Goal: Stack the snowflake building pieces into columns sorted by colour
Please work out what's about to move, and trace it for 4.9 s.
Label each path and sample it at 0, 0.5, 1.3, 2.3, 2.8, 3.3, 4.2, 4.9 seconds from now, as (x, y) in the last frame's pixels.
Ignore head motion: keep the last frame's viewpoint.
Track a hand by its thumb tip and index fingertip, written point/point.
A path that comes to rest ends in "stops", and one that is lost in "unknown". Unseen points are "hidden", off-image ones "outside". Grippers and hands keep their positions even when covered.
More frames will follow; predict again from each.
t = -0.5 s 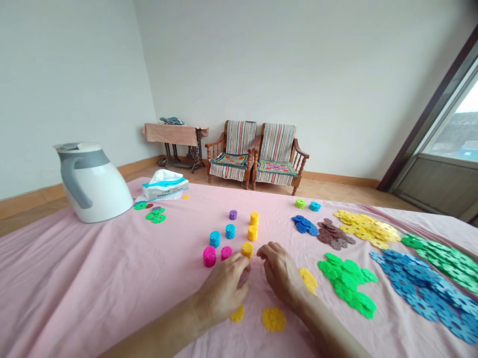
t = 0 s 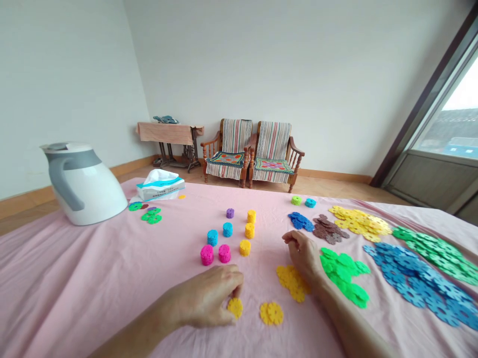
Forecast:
yellow snowflake piece: (235, 307) (247, 269) (246, 265) (247, 243) stops
left hand: (228, 317)/(235, 305) (251, 264)/(245, 262) (248, 253)/(241, 254) (251, 297)/(247, 304) stops
right hand: (292, 241)/(283, 241) (267, 265)/(256, 253) (247, 279)/(242, 260) (249, 247)/(249, 239) (247, 244)/(247, 236) (252, 235)/(244, 224) (250, 237)/(242, 236) (250, 237)/(242, 238)

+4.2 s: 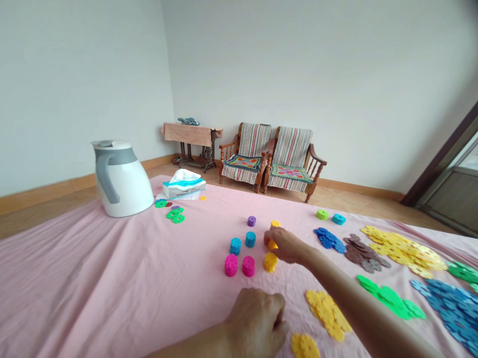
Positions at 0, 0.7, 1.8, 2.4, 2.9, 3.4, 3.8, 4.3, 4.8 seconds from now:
yellow snowflake piece: hidden hidden hidden hidden hidden (314, 285) (295, 266) (294, 266) (291, 267)
left hand: (281, 326)/(279, 328) (281, 323)/(279, 329) (281, 321)/(278, 327) (280, 322)/(278, 327) (277, 317)/(278, 327) stops

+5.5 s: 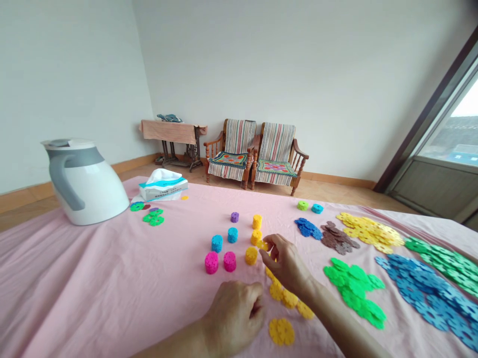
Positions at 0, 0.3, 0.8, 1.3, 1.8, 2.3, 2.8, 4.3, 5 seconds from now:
yellow snowflake piece: (263, 246) (253, 250) stops
left hand: (255, 307)/(255, 317) (255, 307)/(256, 317) (255, 308)/(255, 317) (254, 302)/(260, 299) (244, 284)/(250, 270) stops
right hand: (264, 250)/(263, 248) (254, 254)/(254, 251) (258, 253)/(257, 250) (271, 253)/(261, 251) (269, 257)/(258, 255) (268, 257)/(258, 254) (267, 258)/(256, 255) (275, 251)/(274, 253) (286, 256)/(275, 250)

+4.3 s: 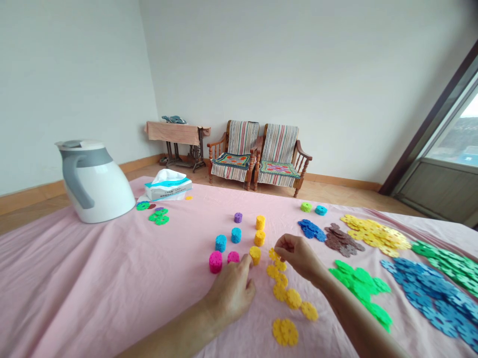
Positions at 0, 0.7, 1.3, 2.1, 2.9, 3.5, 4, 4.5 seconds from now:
yellow snowflake piece: (274, 255) (282, 251) (282, 257) (286, 261) (289, 262) (288, 263) (283, 263) (279, 251)
right hand: (279, 251)/(278, 254) (289, 257)/(279, 250) (287, 254)/(280, 253) (290, 266)/(280, 263) (295, 270)/(285, 257) (291, 261)/(284, 256) (290, 272)/(281, 260) (285, 260)/(279, 250)

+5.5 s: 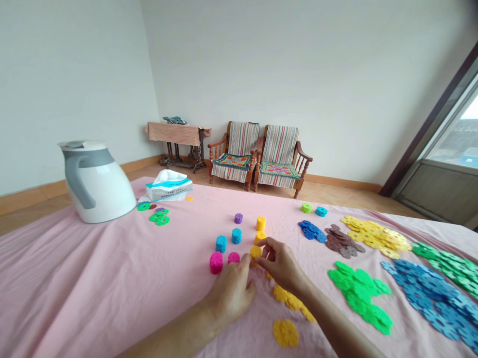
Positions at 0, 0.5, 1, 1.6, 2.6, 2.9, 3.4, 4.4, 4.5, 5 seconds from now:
yellow snowflake piece: (272, 272) (272, 272) (272, 272) (257, 251) stops
left hand: (248, 282)/(252, 272) (248, 282)/(254, 270) (248, 281)/(254, 267) (248, 281)/(253, 266) (247, 279)/(249, 261) (247, 279)/(251, 255) (248, 280)/(253, 250) (248, 279)/(253, 264) stops
right hand: (258, 259)/(256, 249) (280, 273)/(274, 266) (276, 278)/(272, 274) (266, 256)/(264, 252) (279, 256)/(269, 256) (274, 261)/(270, 270) (270, 264)/(262, 267) (273, 262)/(261, 259) (273, 261)/(261, 256) (292, 273)/(281, 264)

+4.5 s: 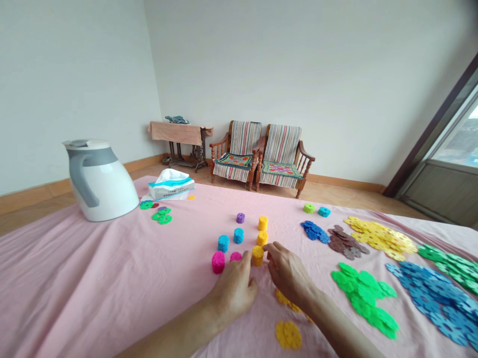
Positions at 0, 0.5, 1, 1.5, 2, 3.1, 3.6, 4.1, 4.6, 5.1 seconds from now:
yellow snowflake piece: hidden (283, 266) (276, 256) (261, 243) (258, 250) (257, 250) hidden hidden hidden hidden
yellow snowflake piece: hidden (282, 282) (282, 282) (282, 282) (282, 282) (277, 261) (258, 249) stops
yellow snowflake piece: (282, 295) (282, 295) (282, 295) (282, 295) (282, 295) (282, 295) (282, 295) (282, 295) (279, 293) (269, 254)
left hand: (250, 279)/(255, 264) (248, 279)/(252, 262) (248, 279)/(252, 260) (248, 281)/(252, 258) stops
right hand: (276, 262)/(263, 256) (295, 274)/(284, 265) (280, 255)/(280, 257) (264, 239)/(265, 243) (263, 247)/(265, 250) (279, 261)/(280, 261) (261, 245)/(264, 249) (266, 242)/(266, 246) (285, 306)/(274, 287) (270, 251)/(274, 253)

